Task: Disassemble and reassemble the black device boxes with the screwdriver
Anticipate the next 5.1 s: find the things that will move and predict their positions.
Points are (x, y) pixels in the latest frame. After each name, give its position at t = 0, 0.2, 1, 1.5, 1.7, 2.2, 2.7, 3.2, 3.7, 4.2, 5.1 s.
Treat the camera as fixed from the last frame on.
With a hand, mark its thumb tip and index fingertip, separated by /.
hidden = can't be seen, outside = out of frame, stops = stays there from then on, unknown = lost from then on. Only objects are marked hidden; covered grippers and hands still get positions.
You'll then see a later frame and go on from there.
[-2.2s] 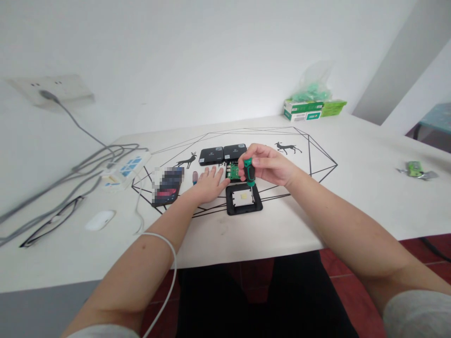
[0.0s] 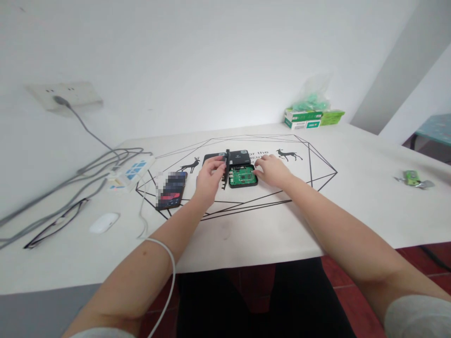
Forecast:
black device cover with label: (227, 169) (214, 159) (239, 168) (243, 183) stops
black device box with green circuit board: (242, 177) (241, 178) (244, 189) (243, 193) (243, 193) (242, 194) (240, 194) (240, 194) (240, 194) (243, 195) (244, 196)
left hand: (225, 165)/(225, 167) (209, 156)/(215, 160) (235, 182)/(235, 172) (225, 175)/(224, 172) (225, 176)/(226, 174) (210, 175)/(213, 175) (232, 180)/(232, 178) (235, 183)/(233, 178) (232, 181)/(232, 178) (225, 179)/(225, 182) (229, 171)/(229, 175)
right hand: (254, 172)/(255, 168) (241, 192)/(246, 191) (240, 185)/(238, 159) (248, 200)/(240, 176) (248, 203)/(240, 176) (247, 199)/(237, 175) (237, 194)/(235, 172) (236, 193)/(236, 172) (235, 194)/(234, 174) (244, 179)/(242, 170) (252, 193)/(251, 179)

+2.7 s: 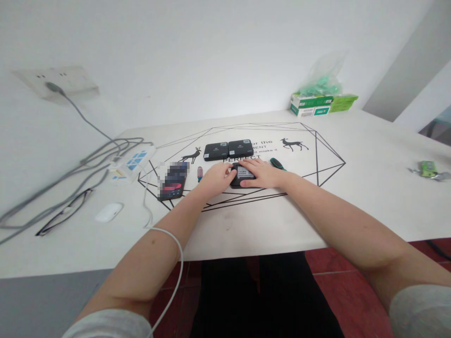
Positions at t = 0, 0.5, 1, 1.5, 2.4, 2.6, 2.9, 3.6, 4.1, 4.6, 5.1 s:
left hand: (234, 170)/(234, 169) (237, 174)/(235, 169) (234, 172)/(234, 168) (227, 169)/(227, 172) (231, 162)/(231, 166) (235, 164)/(234, 169) (236, 164)/(236, 169) (211, 166)/(210, 170) (230, 169)/(231, 171) (231, 181)/(230, 185) (227, 180)/(230, 181)
right hand: (239, 185)/(237, 163) (238, 184)/(238, 163) (237, 185)/(236, 165) (246, 169)/(244, 160) (254, 185)/(254, 170) (253, 185)/(253, 170) (253, 185)/(253, 169) (253, 184)/(253, 171) (247, 185)/(249, 172) stops

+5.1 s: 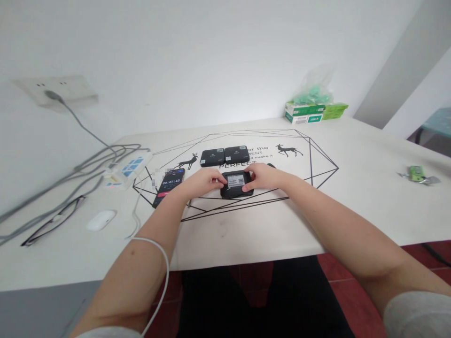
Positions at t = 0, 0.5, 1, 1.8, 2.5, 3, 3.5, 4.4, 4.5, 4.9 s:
green and black screwdriver: (271, 165) (271, 165) (271, 165) hidden hidden hidden (272, 169) (252, 150) (252, 151) (254, 155)
black device cover with label: (237, 181) (237, 181) (236, 182) (237, 183) (238, 182) (237, 182) (238, 182) (249, 185) stops
black device box with green circuit board: (237, 194) (237, 194) (236, 194) (238, 194) (238, 194) (239, 194) (240, 194) (251, 197) stops
left hand: (224, 186)/(226, 187) (223, 193)/(225, 189) (218, 171)/(220, 170) (234, 169)/(235, 170) (235, 186)/(233, 174) (237, 189)/(234, 175) (235, 199)/(233, 173) (244, 202)/(242, 176) stops
right hand: (242, 191)/(244, 179) (242, 191)/(245, 179) (243, 191)/(244, 178) (236, 169)/(238, 167) (248, 173)/(245, 174) (246, 174)/(243, 178) (268, 173)/(267, 164) (250, 157)/(250, 138) (248, 159)/(249, 140) (254, 149)/(252, 142)

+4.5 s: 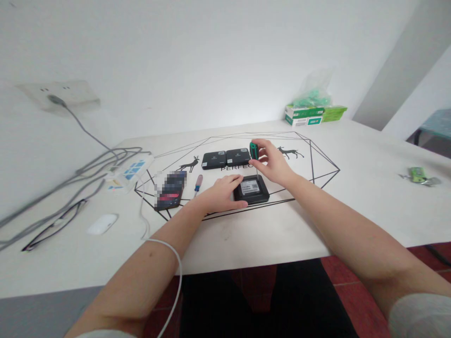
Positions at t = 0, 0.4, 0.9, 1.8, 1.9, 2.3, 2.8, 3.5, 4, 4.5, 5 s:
green and black screwdriver: (254, 154) (257, 158) (260, 157) (244, 168) (243, 170) (241, 173) (241, 172) (241, 173) (244, 172) (241, 172) (251, 158)
right hand: (250, 162)/(251, 143) (257, 152)/(254, 144) (252, 153)/(258, 144) (242, 169)/(242, 153) (240, 172)/(239, 158) (241, 169)/(236, 161) (246, 163)/(236, 159) (242, 169)/(236, 159) (236, 175)/(236, 161) (241, 172)/(235, 160) (247, 162)/(250, 143)

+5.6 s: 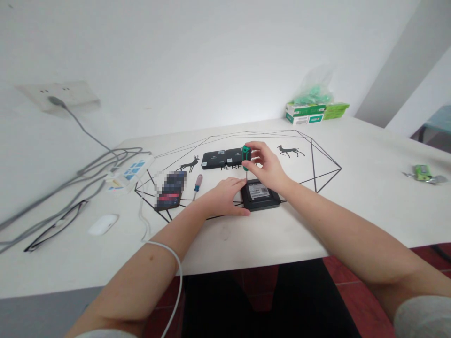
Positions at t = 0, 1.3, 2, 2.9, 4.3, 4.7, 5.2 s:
green and black screwdriver: (247, 159) (246, 161) (265, 148) (263, 155) (240, 172) (242, 171) (245, 170)
black device box with green circuit board: (262, 206) (261, 206) (259, 201) (256, 198) stops
left hand: (251, 215)/(250, 183) (250, 215)/(249, 183) (248, 209)/(246, 180) (245, 206)/(241, 177) (246, 206)/(246, 182) (245, 207)/(244, 182) unknown
right hand: (244, 163)/(245, 147) (248, 155)/(245, 149) (262, 150)/(262, 134) (257, 148)/(260, 143) (242, 165)/(234, 160) (240, 166)/(239, 157) (237, 172)/(240, 158)

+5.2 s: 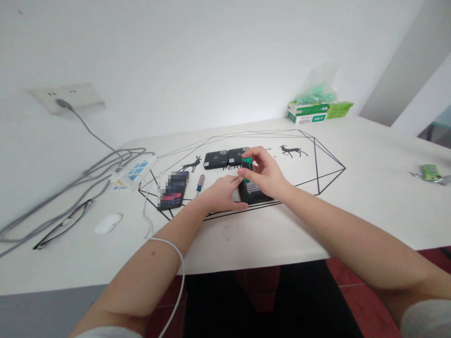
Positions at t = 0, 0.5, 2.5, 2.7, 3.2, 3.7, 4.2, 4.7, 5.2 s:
green and black screwdriver: (247, 170) (246, 171) (255, 158) (273, 148) (275, 156) (277, 166) stops
black device cover with label: (254, 189) (254, 189) (257, 186) (258, 186) (252, 179) (245, 164) hidden hidden hidden
black device box with green circuit board: (257, 199) (257, 200) (260, 199) (261, 198) (256, 190) (250, 161) (259, 172) (264, 172) (265, 167)
right hand: (239, 172)/(242, 158) (241, 167)/(240, 157) (252, 155)/(252, 142) (270, 152)/(267, 143) (263, 153)/(264, 152) (246, 176)/(241, 156) (265, 177)/(255, 168) (265, 185)/(256, 167) (268, 178)/(258, 164)

